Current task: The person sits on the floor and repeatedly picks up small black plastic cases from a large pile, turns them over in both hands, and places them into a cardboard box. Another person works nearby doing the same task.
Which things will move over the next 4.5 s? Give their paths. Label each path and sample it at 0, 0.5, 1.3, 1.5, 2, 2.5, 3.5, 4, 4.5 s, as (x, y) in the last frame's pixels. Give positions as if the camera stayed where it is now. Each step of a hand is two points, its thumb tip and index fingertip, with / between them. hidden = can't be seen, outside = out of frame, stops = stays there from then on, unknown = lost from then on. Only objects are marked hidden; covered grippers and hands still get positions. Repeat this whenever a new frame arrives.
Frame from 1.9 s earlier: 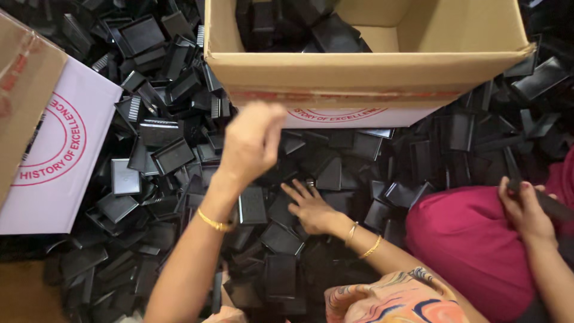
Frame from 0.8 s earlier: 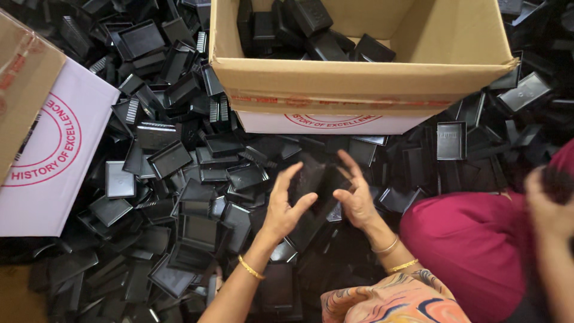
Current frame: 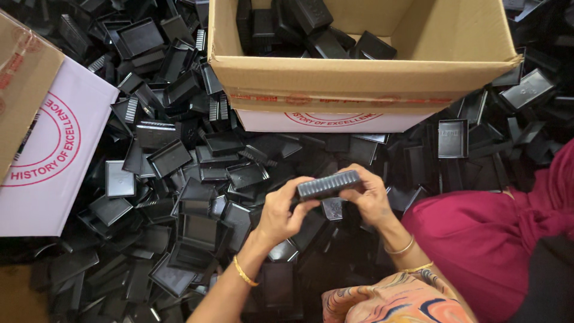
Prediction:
black ribbed plastic case: hidden hidden (318, 152) (332, 156) (317, 180) (316, 166) (357, 147) hidden hidden
black plastic case lid: hidden hidden hidden (286, 167) (305, 184) (310, 168) (354, 140) hidden hidden
left hand: (314, 200)/(311, 177) (268, 91)/(262, 80) (291, 190)/(290, 182) (287, 180)/(288, 174) (298, 157)/(299, 149) (321, 180)/(305, 154) (316, 157)/(328, 134) (256, 169)/(257, 170) (262, 185)/(252, 174)
right hand: (335, 192)/(335, 171) (288, 200)/(278, 170) (312, 176)/(323, 129) (334, 175)/(330, 133) (326, 163)/(312, 150) (329, 173)/(322, 151) (413, 129)/(377, 125) (316, 233)/(291, 205) (316, 177)/(325, 142)

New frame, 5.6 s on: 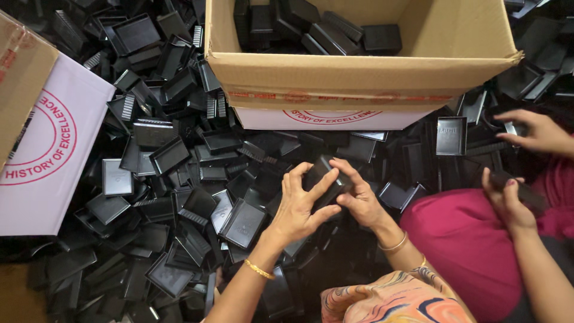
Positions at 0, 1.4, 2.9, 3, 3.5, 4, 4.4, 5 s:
black ribbed plastic case: hidden (309, 197) (327, 182) (330, 173) hidden hidden hidden hidden
black ribbed plastic case: hidden hidden hidden hidden hidden (324, 179) (314, 197) (325, 195)
left hand: (337, 209)/(333, 172) (288, 210)/(296, 190) (312, 196)/(308, 177) (313, 187)/(312, 164) (304, 162)/(305, 156) (270, 202)/(250, 192) (258, 178)/(258, 175) (258, 188)/(256, 184)
right hand: (339, 200)/(334, 164) (321, 220)/(316, 188) (344, 184)/(343, 169) (341, 181)/(343, 163) (313, 207)/(300, 192) (336, 187)/(337, 163) (328, 188)/(315, 172) (340, 184)/(328, 169)

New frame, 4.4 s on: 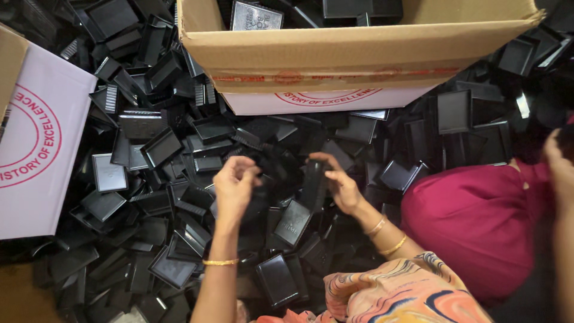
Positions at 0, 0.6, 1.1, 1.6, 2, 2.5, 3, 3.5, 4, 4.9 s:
black ribbed plastic case: (313, 185) (325, 181) (327, 181) (321, 177) (319, 178) (320, 180) hidden hidden hidden hidden
black plastic case lid: hidden hidden hidden (291, 172) (312, 180) (319, 177) hidden hidden hidden hidden
black ribbed plastic case: hidden hidden hidden hidden hidden hidden hidden (297, 178) (320, 183) (328, 180)
black plastic case lid: hidden hidden hidden hidden hidden hidden hidden hidden (259, 177) (313, 186)
left hand: (254, 169)/(253, 165) (256, 178)/(252, 175) (258, 180)/(261, 160) (297, 186)/(291, 154) (323, 206)/(314, 167) (309, 193)/(306, 171) (261, 90)/(243, 51) (249, 188)/(239, 185) (269, 182)/(255, 183) (320, 213)/(318, 186)
right hand: (328, 174)/(313, 158) (340, 169)/(326, 154) (341, 168)/(327, 153) (340, 182)/(330, 152) (334, 197)/(330, 156) (338, 183)/(336, 161) (302, 190)/(298, 164) (303, 198)/(309, 184) (327, 195)/(333, 150) (333, 207)/(325, 157)

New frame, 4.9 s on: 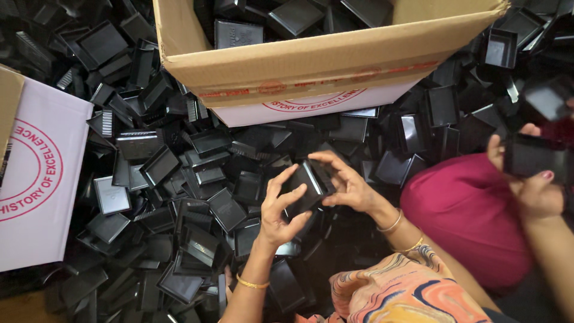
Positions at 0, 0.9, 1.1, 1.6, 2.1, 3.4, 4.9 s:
black ribbed plastic case: (315, 180) (319, 172) (272, 32) hidden hidden hidden hidden
black plastic case lid: (301, 188) (317, 167) (269, 30) hidden hidden hidden hidden
black plastic case lid: hidden hidden hidden (276, 179) (278, 175) (317, 171) hidden
left hand: (310, 213)/(305, 187) (293, 184)/(296, 157) (245, 76)/(215, 39) (291, 191)/(272, 183) (292, 191)/(267, 152) (303, 190)/(292, 159) (316, 203)/(303, 169)
right hand: (322, 207)/(310, 158) (331, 170)/(333, 146) (310, 190)/(290, 165) (313, 191)/(319, 151) (319, 196)/(312, 155) (337, 179)/(337, 162) (316, 209)/(315, 166)

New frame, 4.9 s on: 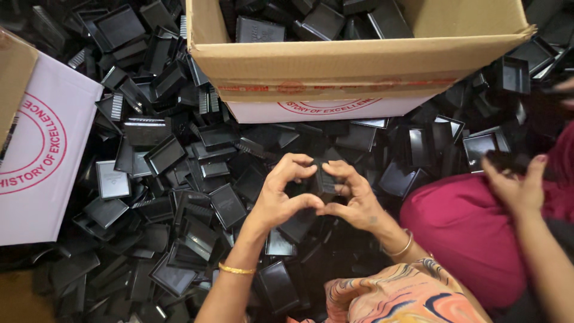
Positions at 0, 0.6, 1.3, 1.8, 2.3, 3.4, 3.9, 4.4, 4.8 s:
black ribbed plastic case: (321, 182) (350, 108) hidden hidden hidden hidden hidden hidden hidden
black ribbed plastic case: hidden hidden hidden hidden hidden (336, 164) (342, 168) (330, 185) (319, 185)
left hand: (322, 204)/(313, 169) (296, 132)/(311, 115) (297, 189)/(302, 157) (331, 202)/(322, 163) (336, 218)/(325, 166) (276, 155)/(266, 146) (258, 171)/(240, 151) (248, 171)/(249, 157) (318, 210)/(310, 180)
right hand: (321, 211)/(324, 167) (333, 166)/(343, 139) (333, 199)/(337, 167) (342, 189)/(353, 138) (346, 170)/(356, 137) (330, 186)/(337, 164) (341, 188)/(357, 156) (336, 177)/(330, 160) (332, 177)/(324, 158)

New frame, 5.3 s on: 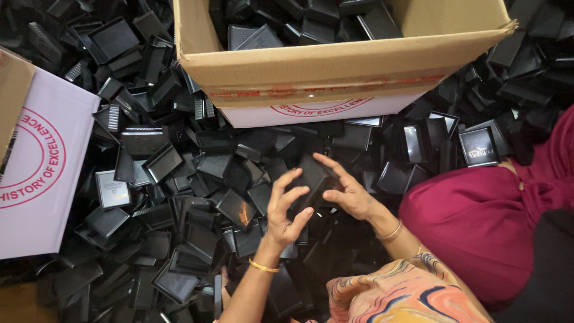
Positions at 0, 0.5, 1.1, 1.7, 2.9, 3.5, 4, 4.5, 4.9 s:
black ribbed plastic case: (311, 182) (329, 175) (343, 171) (347, 165) (317, 175) (321, 171) (331, 179) (323, 183) (325, 177)
black plastic case lid: hidden hidden hidden hidden (305, 177) (314, 171) (299, 176) (313, 187) (323, 173)
left hand: (309, 206)/(304, 186) (269, 188)/(257, 174) (261, 187)/(258, 186) (298, 183)/(288, 167) (311, 184)/(298, 158) (319, 196)/(306, 159) (310, 197)/(302, 168) (325, 212)/(323, 185) (307, 191)/(298, 172)
right hand: (323, 194)/(317, 156) (331, 179)/(330, 150) (346, 169)/(348, 144) (353, 163)/(357, 142) (326, 187)/(323, 153) (333, 189)/(325, 153) (342, 199)/(330, 161) (331, 214)/(330, 168) (347, 184)/(344, 152)

